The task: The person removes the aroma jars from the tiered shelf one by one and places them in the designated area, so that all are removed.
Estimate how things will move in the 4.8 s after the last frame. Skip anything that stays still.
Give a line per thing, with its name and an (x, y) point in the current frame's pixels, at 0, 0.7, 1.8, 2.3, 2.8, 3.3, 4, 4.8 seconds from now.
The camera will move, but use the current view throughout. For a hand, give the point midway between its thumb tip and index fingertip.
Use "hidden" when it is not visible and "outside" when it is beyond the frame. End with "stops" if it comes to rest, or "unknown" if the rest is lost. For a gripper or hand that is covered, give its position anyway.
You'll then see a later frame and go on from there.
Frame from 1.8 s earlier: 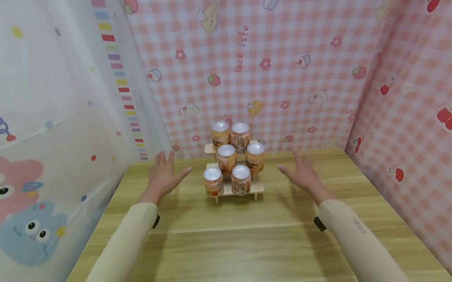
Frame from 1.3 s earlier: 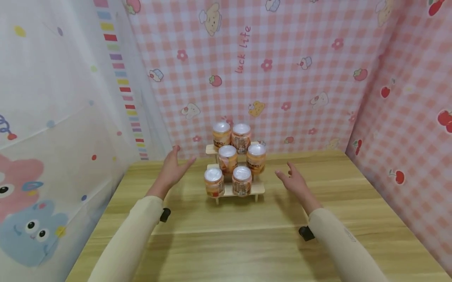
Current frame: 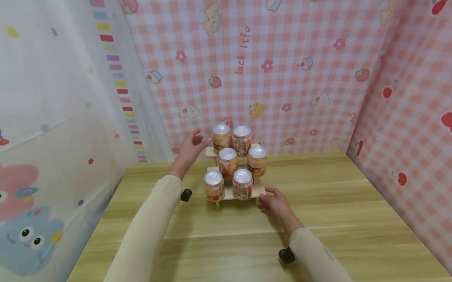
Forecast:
orange aroma jar with silver lid: (222, 138) (222, 138) (193, 132) (172, 177) (197, 212) (215, 220) stops
left hand: (206, 133) (220, 133) (192, 125) (173, 169) (196, 203) (214, 211) (209, 205) (213, 147)

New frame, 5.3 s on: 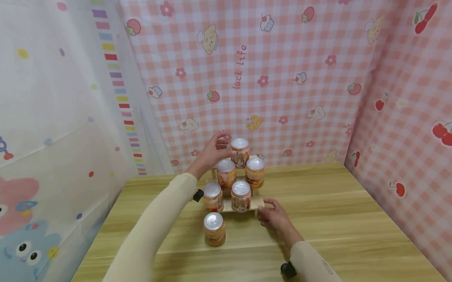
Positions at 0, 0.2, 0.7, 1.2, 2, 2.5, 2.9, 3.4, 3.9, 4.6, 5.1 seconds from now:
orange-brown aroma jar with silver lid: (240, 152) (240, 152) (240, 152) (239, 152) (220, 138) (187, 149) (172, 180) (181, 219) (190, 229) stops
left hand: (231, 143) (234, 142) (239, 146) (241, 147) (220, 132) (188, 142) (173, 172) (182, 210) (191, 221) (193, 187) (203, 161)

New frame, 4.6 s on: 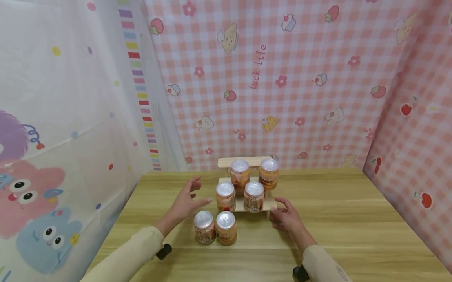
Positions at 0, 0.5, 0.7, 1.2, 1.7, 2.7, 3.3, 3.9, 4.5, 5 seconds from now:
orange aroma jar with silver lid: (239, 173) (239, 173) (239, 173) (240, 173) (240, 173) (224, 150) (185, 165) (172, 189) (178, 211) (180, 222)
left hand: (207, 185) (217, 159) (224, 159) (236, 164) (239, 166) (222, 145) (184, 159) (172, 181) (178, 203) (181, 213)

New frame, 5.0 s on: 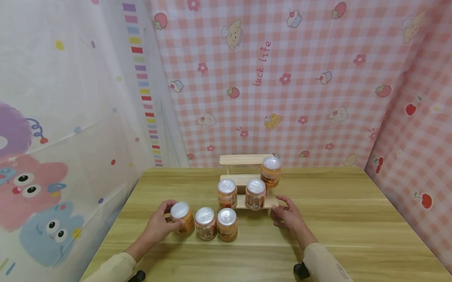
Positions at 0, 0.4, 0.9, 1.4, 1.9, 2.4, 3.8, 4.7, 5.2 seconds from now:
orange aroma jar with silver lid: (270, 172) (270, 172) (270, 172) (270, 172) (270, 172) (270, 172) (271, 172) (276, 170) (289, 176)
left hand: (182, 209) (184, 212) (183, 203) (183, 178) (202, 152) (218, 153) (223, 158) stops
right hand: (271, 199) (271, 199) (272, 199) (272, 199) (271, 199) (279, 192) (268, 163) (273, 162) (285, 168)

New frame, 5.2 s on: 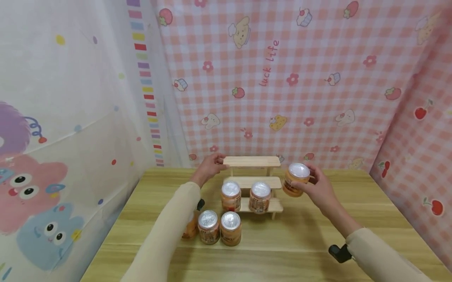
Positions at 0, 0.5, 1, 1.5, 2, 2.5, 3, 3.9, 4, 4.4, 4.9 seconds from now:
orange aroma jar with silver lid: (296, 179) (291, 204) (273, 221) (260, 229) (257, 230) stops
orange-brown aroma jar with silver lid: (260, 197) (260, 197) (260, 197) (260, 197) (260, 197) (260, 197) (260, 197) (261, 197) (262, 197) (272, 200) (285, 216)
right hand: (292, 171) (288, 195) (270, 213) (256, 221) (255, 222) (270, 209) (270, 190) (258, 189) (259, 190) (269, 191) (281, 208)

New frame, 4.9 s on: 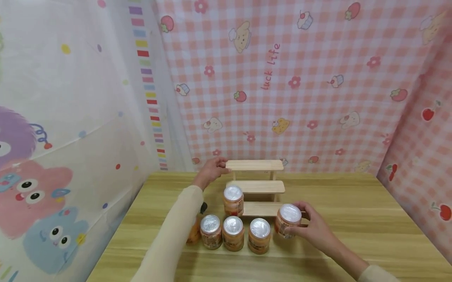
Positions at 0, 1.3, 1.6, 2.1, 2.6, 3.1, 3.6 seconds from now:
orange-brown aroma jar with silver lid: (288, 221) (287, 234) stops
orange aroma jar with silver lid: (233, 201) (233, 201) (233, 201) (233, 201) (241, 197) (273, 185) (311, 193)
right hand: (284, 212) (255, 188) (240, 188) (232, 192) (239, 188) (272, 177) (308, 184)

